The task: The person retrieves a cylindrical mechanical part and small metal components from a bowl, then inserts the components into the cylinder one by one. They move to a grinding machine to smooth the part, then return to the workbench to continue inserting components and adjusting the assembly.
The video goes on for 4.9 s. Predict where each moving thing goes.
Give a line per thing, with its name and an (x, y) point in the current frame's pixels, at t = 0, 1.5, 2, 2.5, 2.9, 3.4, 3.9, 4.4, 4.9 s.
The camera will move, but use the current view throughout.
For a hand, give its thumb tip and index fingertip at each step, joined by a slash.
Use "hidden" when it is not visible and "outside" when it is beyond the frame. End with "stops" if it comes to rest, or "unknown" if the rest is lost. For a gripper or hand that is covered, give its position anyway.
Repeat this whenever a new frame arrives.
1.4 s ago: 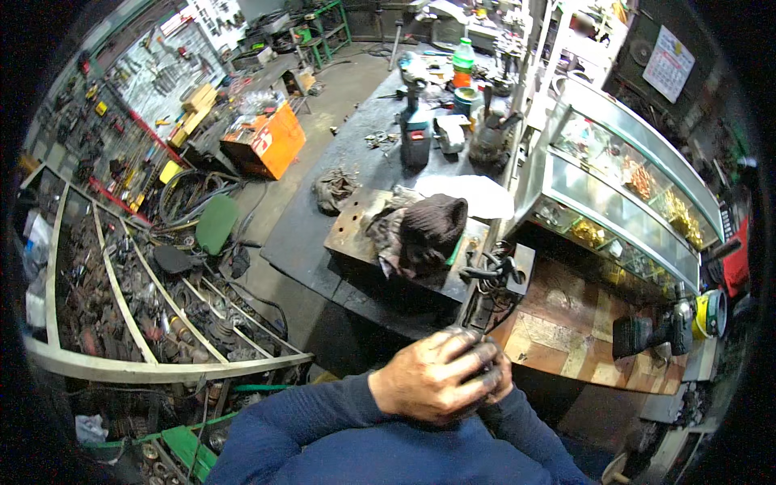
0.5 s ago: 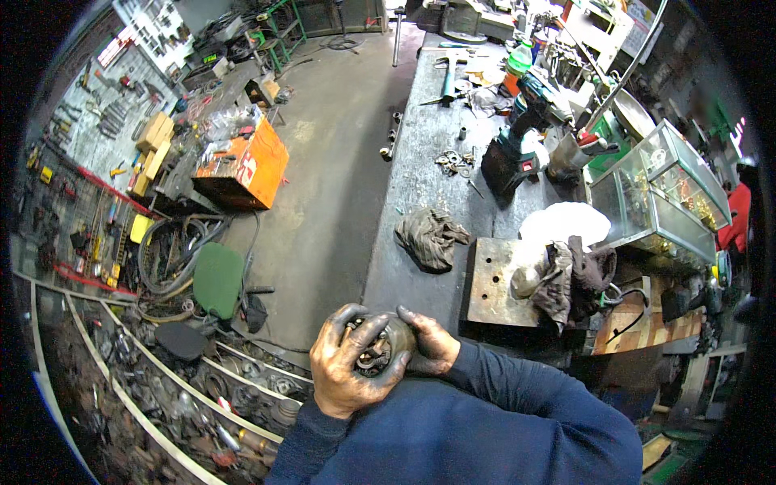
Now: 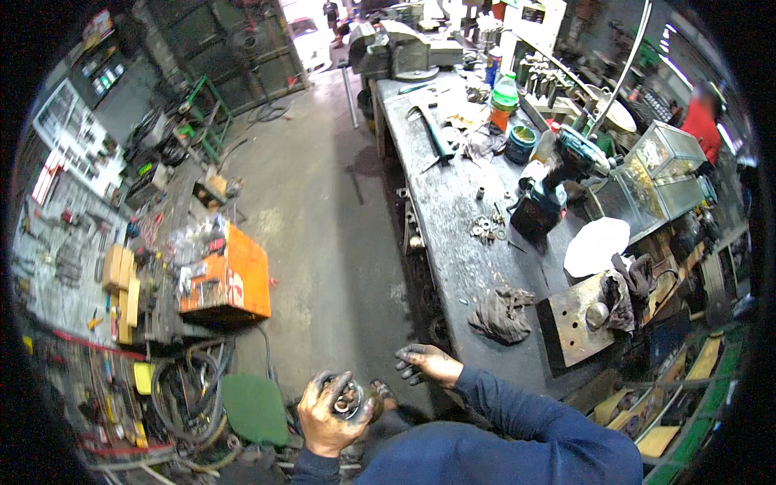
glass jar: (344, 399) (319, 105) (360, 85) (350, 81) (347, 80) (347, 79) (356, 76) (395, 113) (404, 120)
round metal bowl: (612, 109) (614, 111) (640, 142) (533, 126) (403, 129) (394, 147) (426, 128) (421, 96) (421, 96)
left hand: (368, 402)/(347, 377) (321, 104)/(321, 92) (360, 88)/(362, 79) (351, 85)/(358, 75) (348, 84)/(359, 75) (349, 83)/(360, 74) (357, 80)/(368, 70) (408, 96)/(416, 101) (421, 106)/(426, 116)
right hand: (401, 352)/(396, 358) (608, 100)/(622, 110) (642, 153)/(646, 155) (557, 24)/(552, 13) (369, 153)/(377, 142) (359, 177)/(366, 170) (402, 158)/(408, 153) (401, 118)/(411, 130) (407, 109)/(417, 124)

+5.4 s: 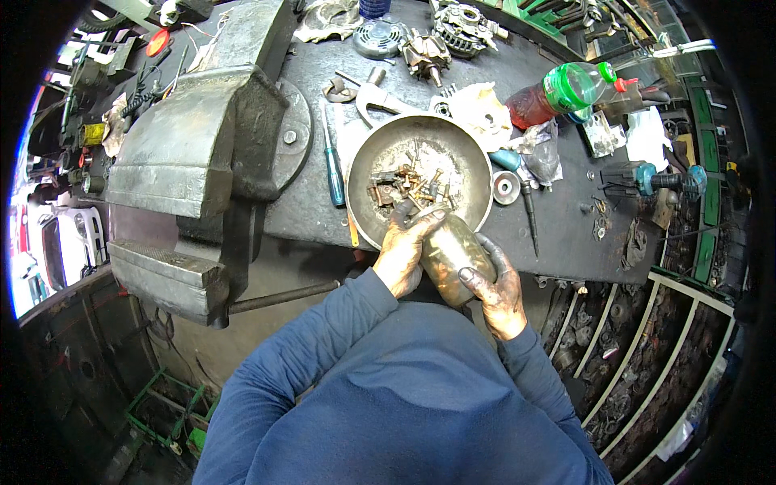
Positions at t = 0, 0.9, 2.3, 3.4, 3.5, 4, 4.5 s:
glass jar: (452, 257) (506, 240) (517, 234) stops
left hand: (437, 216)/(434, 201) (510, 263)/(516, 211) (385, 197)/(382, 178) (394, 237)/(408, 239) (393, 241)/(407, 245) (410, 245)/(416, 256) (387, 237)/(404, 259)
right hand: (461, 272)/(474, 238) (486, 271)/(510, 212) (521, 276)/(547, 244) (429, 229)/(413, 216) (426, 230)/(407, 219) (420, 228)/(407, 229) (421, 245)/(401, 221)

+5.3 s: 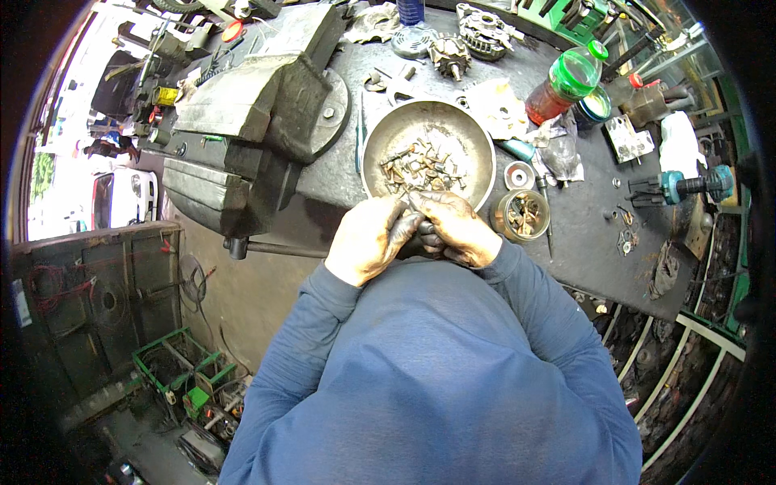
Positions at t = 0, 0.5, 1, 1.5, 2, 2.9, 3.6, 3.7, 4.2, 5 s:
cylindrical part with holed end cap: hidden hidden (182, 148) (182, 148) (182, 148) (180, 150) (169, 154) (164, 157) (168, 169) (165, 167)
small copper contact bolt: (407, 200) (387, 246) (245, 342) (190, 243) (171, 169) (185, 144) (205, 155) (189, 152) (154, 159) (159, 161)
left hand: (420, 227)/(406, 210) (391, 260)/(385, 242) (241, 354)/(244, 341) (198, 260)/(201, 249) (173, 180)/(179, 170) (174, 154)/(179, 145) (153, 154)/(169, 140) (148, 157)/(163, 141) (153, 167)/(166, 154) (150, 163)/(165, 154)
right hand: (417, 206)/(411, 216) (384, 226)/(378, 241) (244, 341)/(253, 340) (192, 240)/(191, 241) (173, 168)/(171, 170) (185, 146)/(185, 148) (199, 159)/(206, 152) (185, 157)/(190, 150) (153, 163)/(157, 156) (171, 161)/(175, 158)

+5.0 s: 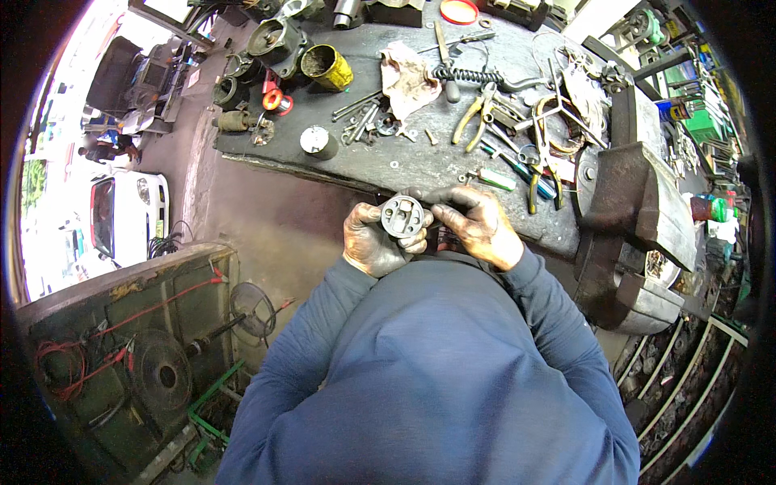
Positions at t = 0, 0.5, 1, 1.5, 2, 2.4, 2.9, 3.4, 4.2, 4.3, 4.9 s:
cylindrical part with holed end cap: (401, 217) (401, 215) (407, 214) (421, 224) (451, 266) (508, 350) (600, 377) (630, 339) (628, 308) (627, 308) (615, 295)
small copper contact bolt: (405, 209) (406, 210) (416, 215) (430, 224) (458, 269) (515, 358) (605, 383) (637, 341) hidden hidden hidden
left hand: (370, 208)/(417, 196) (373, 200)/(421, 203) (386, 187)/(425, 207) (395, 206)/(430, 219) (435, 254)/(447, 253) (504, 377)/(524, 347) (600, 398)/(618, 376) (628, 351)/(642, 327) (636, 317)/(636, 299) (635, 317)/(635, 300) (624, 304)/(620, 286)
right hand: (437, 213)/(428, 203) (428, 211)/(411, 203) (422, 217)/(415, 211) (431, 235)/(422, 225) (457, 277)/(446, 265) (513, 357)/(511, 345) (599, 382)/(599, 372) (634, 346)/(636, 329) (663, 272)/(668, 257) (666, 270)/(673, 254) (657, 264)/(656, 253)

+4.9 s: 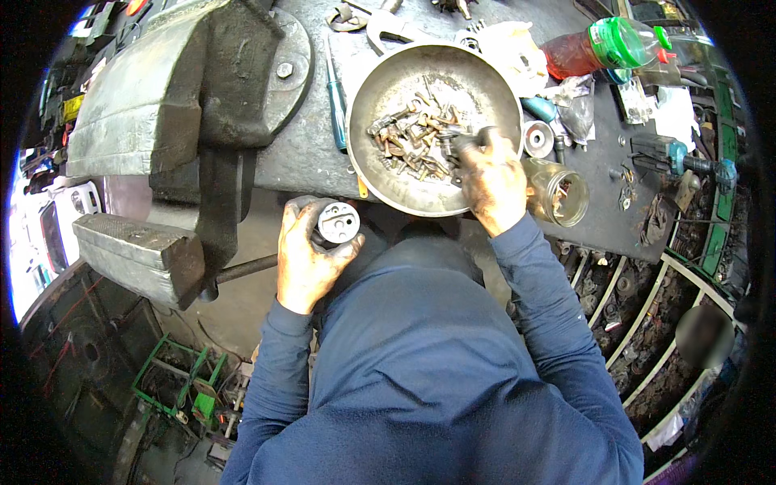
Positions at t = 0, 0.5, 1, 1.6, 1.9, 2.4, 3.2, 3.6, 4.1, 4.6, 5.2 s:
glass jar: (555, 194) (555, 194) (555, 194) (549, 179) (538, 158) (526, 134) (487, 105) (504, 110) (556, 198) stops
cylindrical part with holed end cap: (337, 224) (326, 222) (357, 207) (379, 214) (364, 218) (362, 215) (365, 216) (362, 209) (355, 213) (375, 203) (352, 215)
left hand: (354, 240)/(331, 210) (347, 237)/(320, 207) (377, 229)/(353, 191) (398, 234)/(373, 198) (386, 237)/(361, 200) (383, 238)/(357, 195) (385, 240)/(358, 195) (381, 231)/(356, 189) (377, 232)/(352, 194) (396, 227)/(372, 184) (375, 236)/(350, 198)
right hand: (471, 163)/(460, 142) (444, 209)/(430, 187) (509, 232)/(564, 205) (520, 202)/(544, 154) (511, 194)/(547, 135) (541, 178)/(529, 101) (492, 100)/(483, 73) (526, 117)/(496, 72) (520, 227)/(564, 170) (510, 235)/(537, 221) (389, 162)/(383, 119)

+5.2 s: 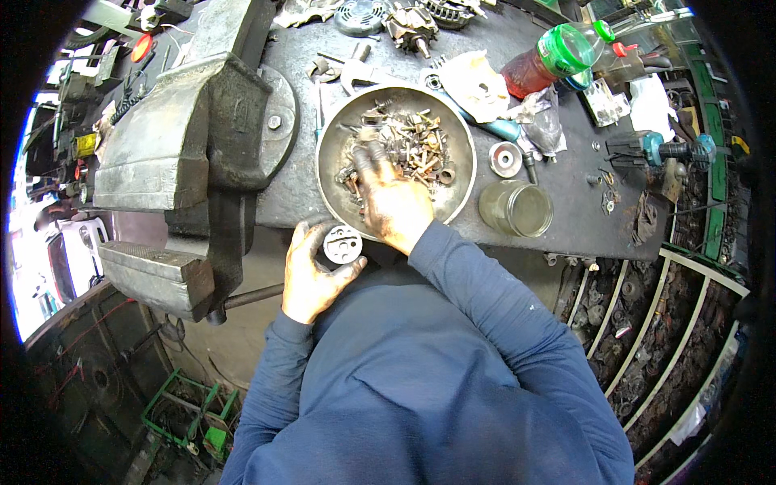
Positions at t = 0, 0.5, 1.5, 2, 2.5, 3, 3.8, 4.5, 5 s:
cylindrical part with holed end cap: (341, 245) (342, 239) (343, 238) (346, 237) (346, 239) (347, 240) (356, 236) (363, 242) (408, 256)
left hand: (362, 263)/(338, 231) (359, 258)/(339, 225) (360, 257)/(340, 225) (362, 254)/(342, 221) (363, 258)/(343, 224) (366, 258)/(345, 224) (374, 256)/(352, 219) (385, 265)/(362, 220) (419, 282)/(412, 228)
right hand: (372, 197)/(363, 159) (447, 220)/(441, 199) (450, 187)/(439, 169) (448, 194)/(444, 178) (452, 192)/(450, 176) (444, 195)/(446, 176) (449, 217)/(442, 200) (426, 226)/(425, 216) (428, 225)/(425, 213)

